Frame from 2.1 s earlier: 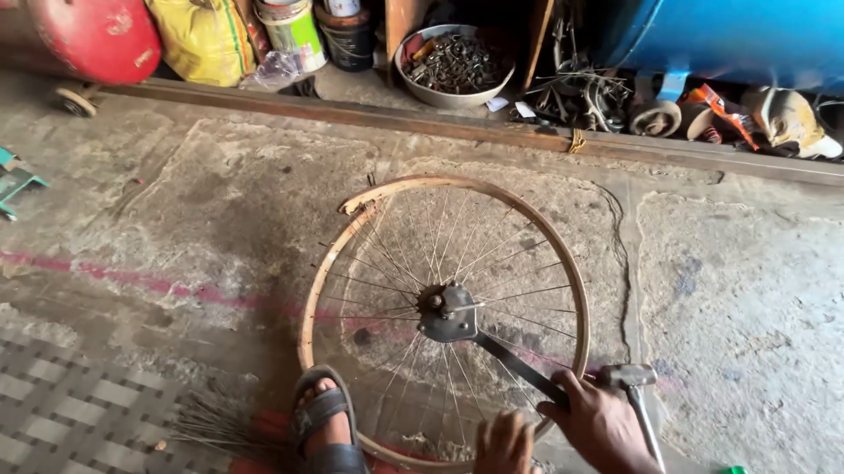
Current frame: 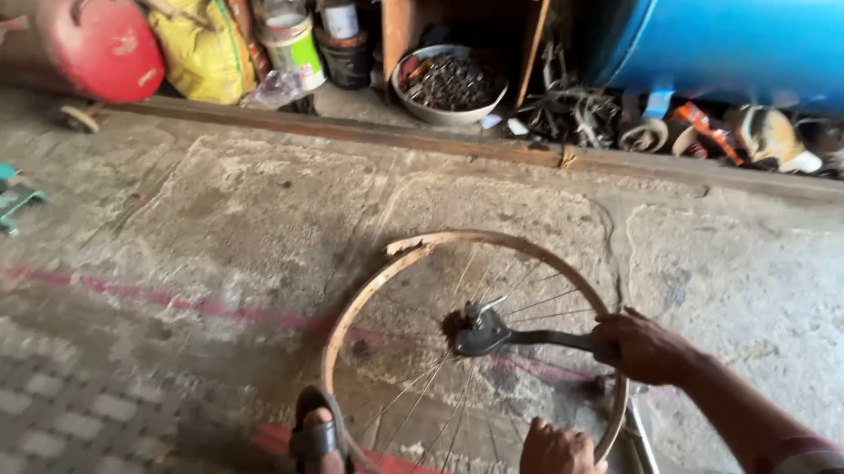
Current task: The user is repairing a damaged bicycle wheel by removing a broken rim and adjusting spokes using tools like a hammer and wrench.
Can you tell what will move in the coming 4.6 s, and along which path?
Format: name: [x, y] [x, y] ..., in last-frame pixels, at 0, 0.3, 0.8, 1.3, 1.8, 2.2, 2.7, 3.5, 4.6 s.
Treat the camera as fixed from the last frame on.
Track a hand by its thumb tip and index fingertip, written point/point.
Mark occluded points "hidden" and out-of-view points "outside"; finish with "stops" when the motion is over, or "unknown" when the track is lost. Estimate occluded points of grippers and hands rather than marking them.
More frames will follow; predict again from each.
rusty bicycle wheel with broken rim: hidden hidden [464, 357] [432, 358] [427, 358] [438, 357] [437, 348] [446, 350] [426, 362]
long black freewheel wrench: [525, 337] [514, 340] [517, 348] [486, 351] [475, 349] [491, 349] [493, 340] [506, 344] [472, 403]
right hand: [591, 355]/[587, 341] [579, 363]/[598, 361] [583, 369]/[585, 368] [544, 373]/[541, 376] [531, 371]/[533, 376] [536, 367]/[546, 358] [541, 363]/[552, 356] [549, 361]/[564, 359] [498, 446]/[509, 456]

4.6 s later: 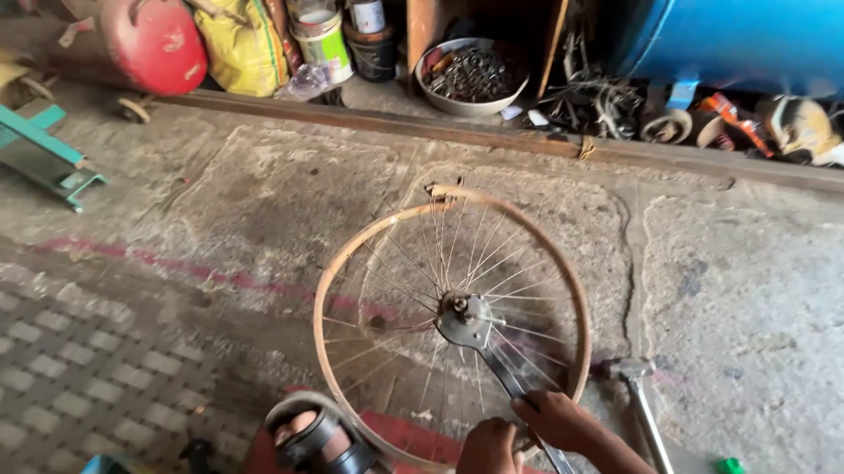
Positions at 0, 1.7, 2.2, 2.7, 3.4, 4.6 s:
rusty bicycle wheel with broken rim: [452, 324] [441, 308] stops
long black freewheel wrench: [493, 362] [484, 359] [475, 361] [479, 358] [472, 374] [461, 379]
left hand: [519, 453]/[516, 431] [513, 414]/[493, 403] unknown
right hand: [515, 400]/[526, 412] [465, 321]/[479, 327] [456, 309]/[468, 323] [477, 305]/[483, 323] [456, 330]/[453, 352] [481, 352]/[471, 363]

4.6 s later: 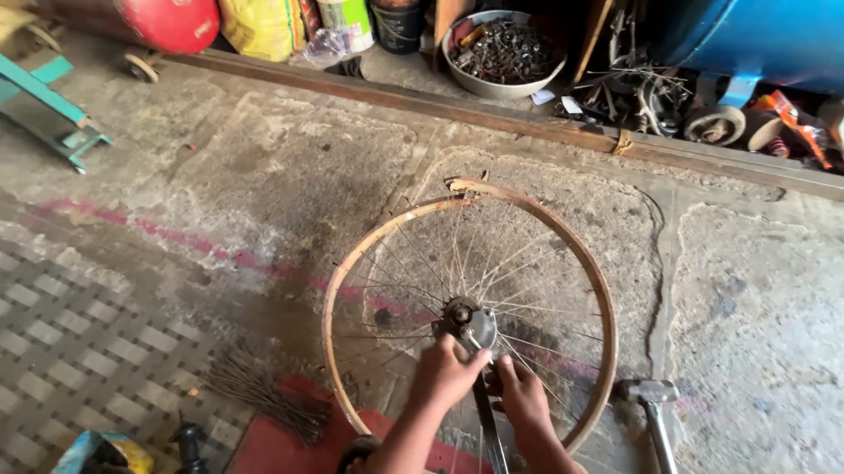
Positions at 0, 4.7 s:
long black freewheel wrench: [480, 384] [506, 368]
left hand: [486, 355]/[464, 355] [523, 400]/[531, 409]
right hand: [502, 358]/[490, 367] [485, 311]/[504, 291]

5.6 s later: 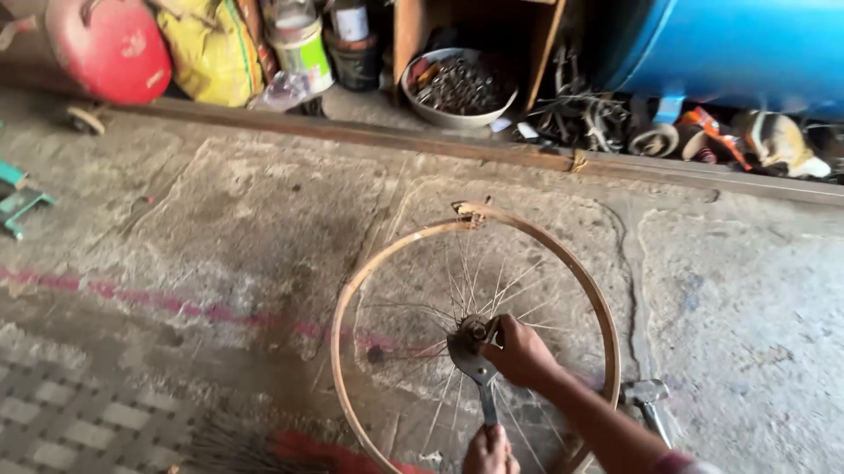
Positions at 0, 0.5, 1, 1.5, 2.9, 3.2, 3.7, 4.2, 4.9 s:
rusty bicycle wheel with broken rim: [475, 342] [475, 342] [475, 342] [475, 342] [452, 325] [471, 334] stops
long black freewheel wrench: [485, 392] [468, 394] [472, 393] [473, 390] [470, 380] [482, 389] stops
left hand: [495, 425]/[504, 440] [463, 351]/[445, 328] [466, 330]/[475, 335] [460, 338]/[485, 332] [469, 331]/[472, 325] [489, 359]/[496, 334] [491, 321]/[488, 320] [479, 346]/[477, 330] [483, 356]/[466, 345]
right hand: [486, 344]/[499, 327] [567, 239]/[567, 216] [581, 282]/[572, 259] [604, 284]/[601, 265] [560, 279]/[556, 261] [527, 280]/[521, 262] [505, 366]/[505, 355] [464, 395]/[473, 407] [473, 396]/[465, 409]

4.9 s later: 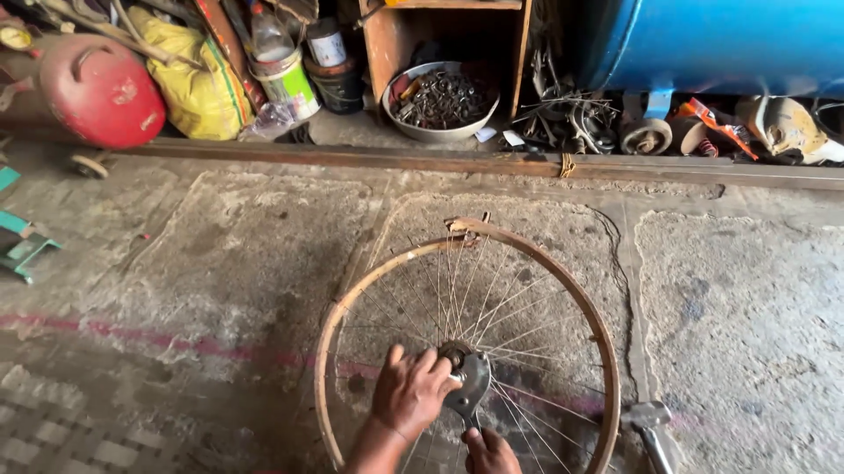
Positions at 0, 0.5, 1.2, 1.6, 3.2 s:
long black freewheel wrench: [472, 421] [471, 431] [471, 431] [471, 431] [451, 432]
left hand: [468, 393]/[451, 380] [443, 358]/[444, 389] [347, 350]/[330, 328] [440, 414]/[425, 391] outside/[434, 463]
right hand: [472, 428]/[464, 442] [482, 403]/[485, 400] [488, 315]/[490, 277] [491, 415]/[495, 384] [450, 402]/[436, 412]

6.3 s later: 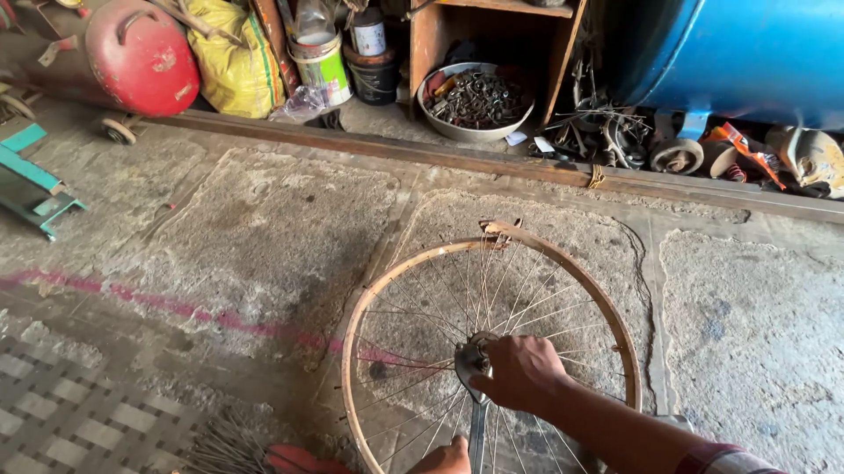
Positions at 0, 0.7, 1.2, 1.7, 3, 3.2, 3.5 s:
long black freewheel wrench: [479, 411] [465, 407] [468, 408] [450, 392] [247, 314] [255, 353] [286, 385]
left hand: [461, 435]/[448, 444] outside/[439, 426] [449, 432]/[438, 453] [418, 448]/[419, 407] [262, 324]/[269, 330] [275, 360]/[281, 373] [297, 388]/[300, 387]
right hand: [479, 377]/[495, 363] [480, 357]/[496, 339] [482, 354]/[490, 336] [465, 331]/[463, 334] [581, 369]/[581, 301] [599, 363]/[594, 308] [580, 385]/[563, 334]

